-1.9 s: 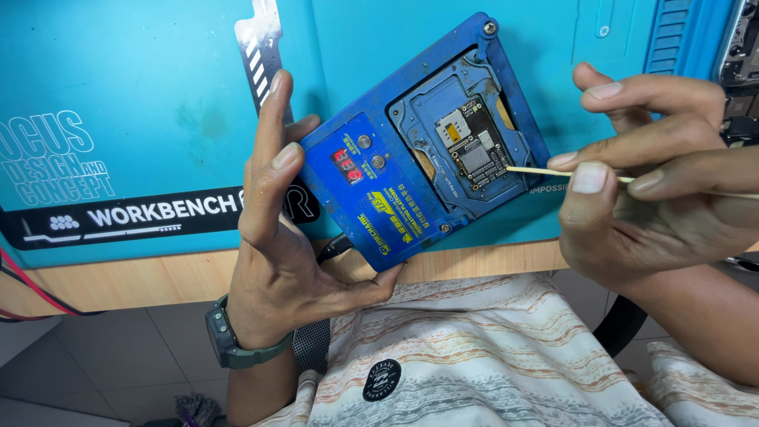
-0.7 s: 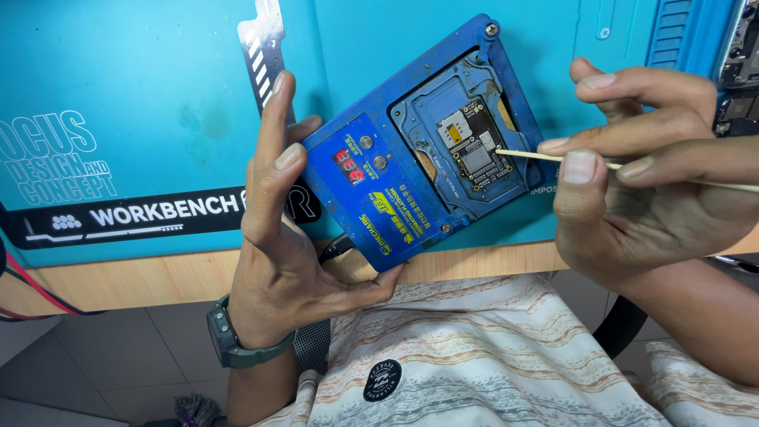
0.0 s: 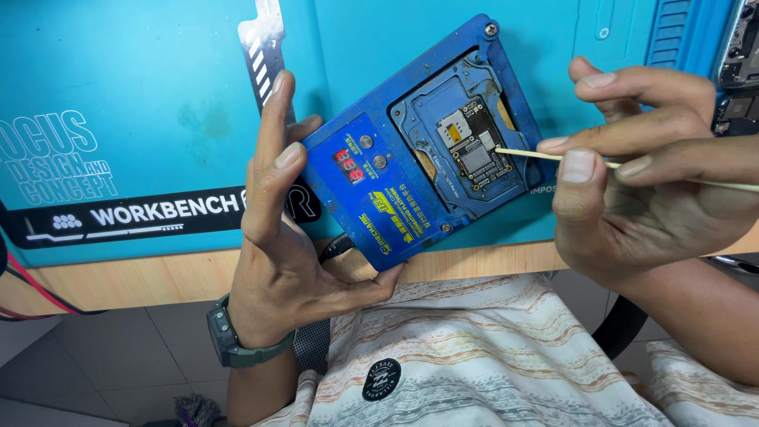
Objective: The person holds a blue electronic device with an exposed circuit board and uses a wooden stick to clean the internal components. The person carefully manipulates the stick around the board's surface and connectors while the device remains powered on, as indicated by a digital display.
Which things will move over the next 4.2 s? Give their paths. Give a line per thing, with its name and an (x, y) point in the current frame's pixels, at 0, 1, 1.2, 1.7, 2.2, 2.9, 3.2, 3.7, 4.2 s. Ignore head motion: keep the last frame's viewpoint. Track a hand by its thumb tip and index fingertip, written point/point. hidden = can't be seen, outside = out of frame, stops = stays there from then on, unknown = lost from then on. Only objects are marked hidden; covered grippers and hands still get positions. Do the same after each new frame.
thin wooden stick: (629, 167) (629, 159) (628, 159) (631, 197) (594, 252) (592, 248) (593, 247) (589, 248) (587, 250)
left hand: (413, 258)/(299, 158) (413, 257)/(298, 156) (413, 258)/(299, 158) (413, 262)/(302, 162) (410, 272)/(301, 166) (413, 267)/(302, 166) (400, 282)/(302, 167) (412, 267)/(302, 170) (413, 269)/(301, 168)
right hand: (581, 142)/(628, 139) (583, 137)/(617, 130) (584, 137)/(612, 135) (608, 183)/(598, 218) (552, 219)/(579, 234) (544, 210)/(561, 201) (542, 208)/(550, 194) (532, 216)/(554, 199) (530, 219)/(568, 216)

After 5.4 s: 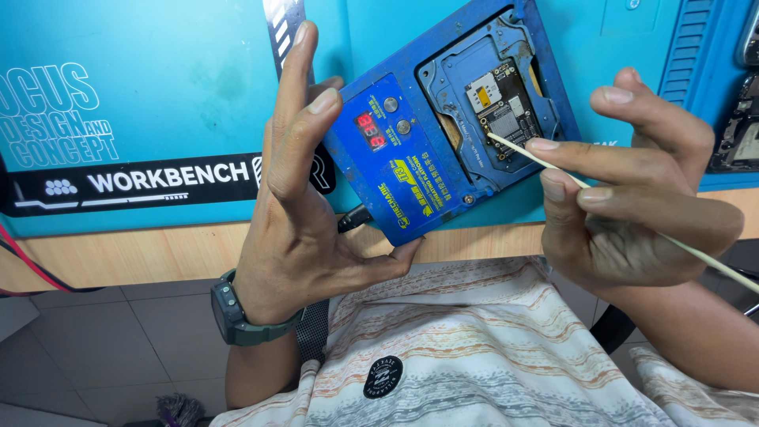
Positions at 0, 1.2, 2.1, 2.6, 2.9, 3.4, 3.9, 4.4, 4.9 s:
thin wooden stick: (624, 210) (615, 188) (624, 164) (624, 165) (621, 173) (619, 175) (617, 178) (632, 151) (630, 148)
right hand: (566, 178)/(614, 195) (554, 152)/(603, 170) (570, 127)/(597, 135) (569, 127)/(596, 134) (562, 139)/(582, 134) (558, 144)/(589, 143) (559, 148)/(599, 160) (583, 128)/(620, 145) (580, 120)/(607, 142)

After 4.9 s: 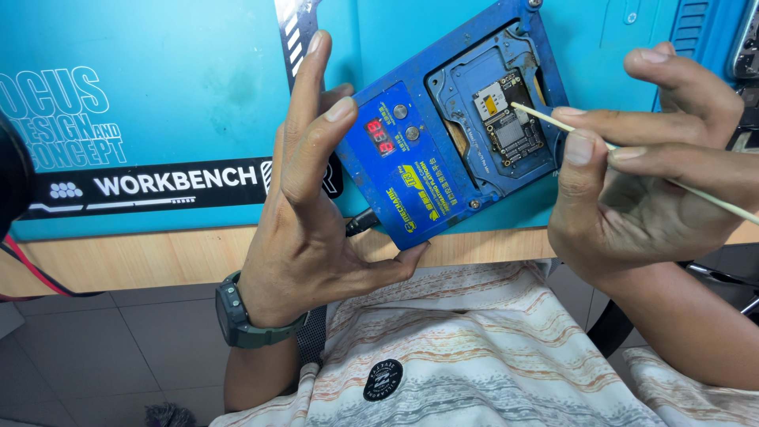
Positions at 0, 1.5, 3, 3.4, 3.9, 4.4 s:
thin wooden stick: (636, 159) (636, 156) (640, 99) (638, 98) (638, 96) (666, 31)
right hand: (588, 131)/(613, 153) (582, 122)/(604, 133) (599, 77)/(635, 101) (599, 80)/(638, 96) (595, 73)/(623, 101) (636, 19)/(698, 5)

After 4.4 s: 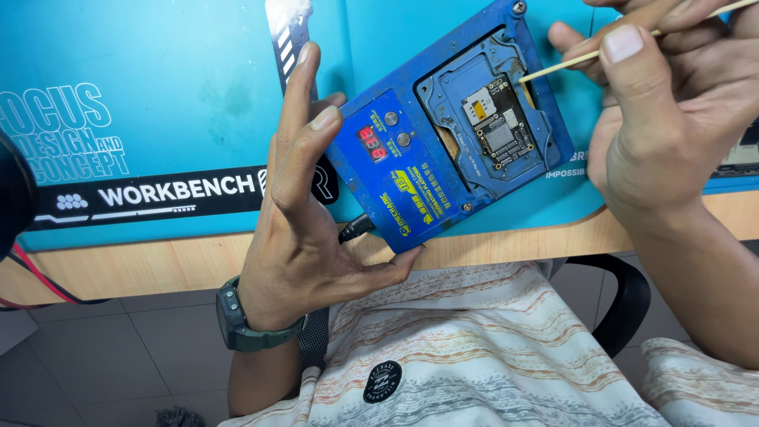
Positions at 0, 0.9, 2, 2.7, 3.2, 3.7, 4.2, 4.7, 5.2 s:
thin wooden stick: (646, 37) (638, 46) (642, 57) (640, 57) (640, 57) (639, 58) (638, 53) stops
right hand: (617, 25)/(676, 11) (609, 38)/(661, 34) (610, 49)/(668, 41) (608, 48)/(667, 43) (609, 48)/(664, 44) (607, 48)/(663, 41) (608, 39)/(663, 38) (606, 41)/(664, 36) (612, 36)/(664, 35)

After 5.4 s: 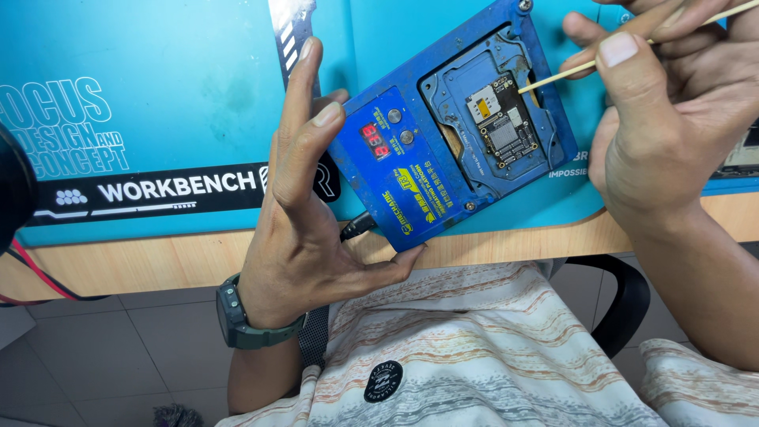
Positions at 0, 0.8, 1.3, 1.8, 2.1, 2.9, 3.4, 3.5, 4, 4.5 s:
thin wooden stick: (643, 44) (653, 66) (650, 70) (650, 69) (648, 68) (647, 57) stops
right hand: (613, 31)/(665, 31) (623, 59)/(681, 50) (618, 57)/(671, 55) (615, 58)/(669, 56) (616, 56)/(667, 55) (615, 44)/(670, 41) (614, 45)/(668, 42) (615, 44)/(669, 41) stops

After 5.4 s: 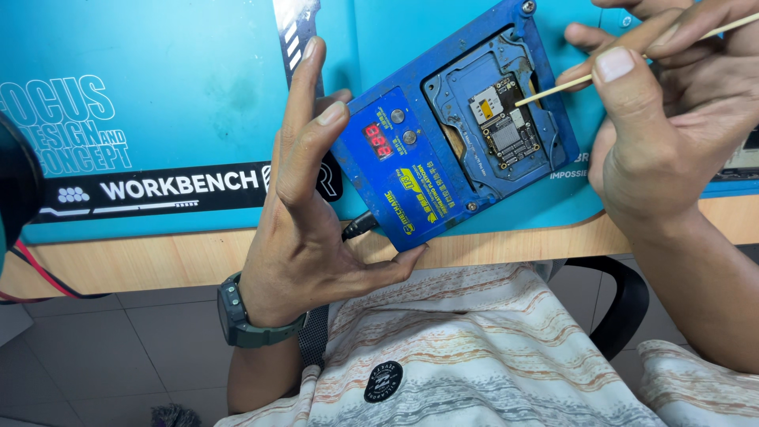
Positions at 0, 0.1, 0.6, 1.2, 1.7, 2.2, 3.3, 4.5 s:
right hand: (606, 46)/(667, 45) (605, 48)/(666, 47) (607, 50)/(667, 48) (606, 43)/(667, 45) (604, 42)/(665, 40) (608, 41)/(667, 40) (602, 46)/(661, 45) (597, 52)/(653, 55)

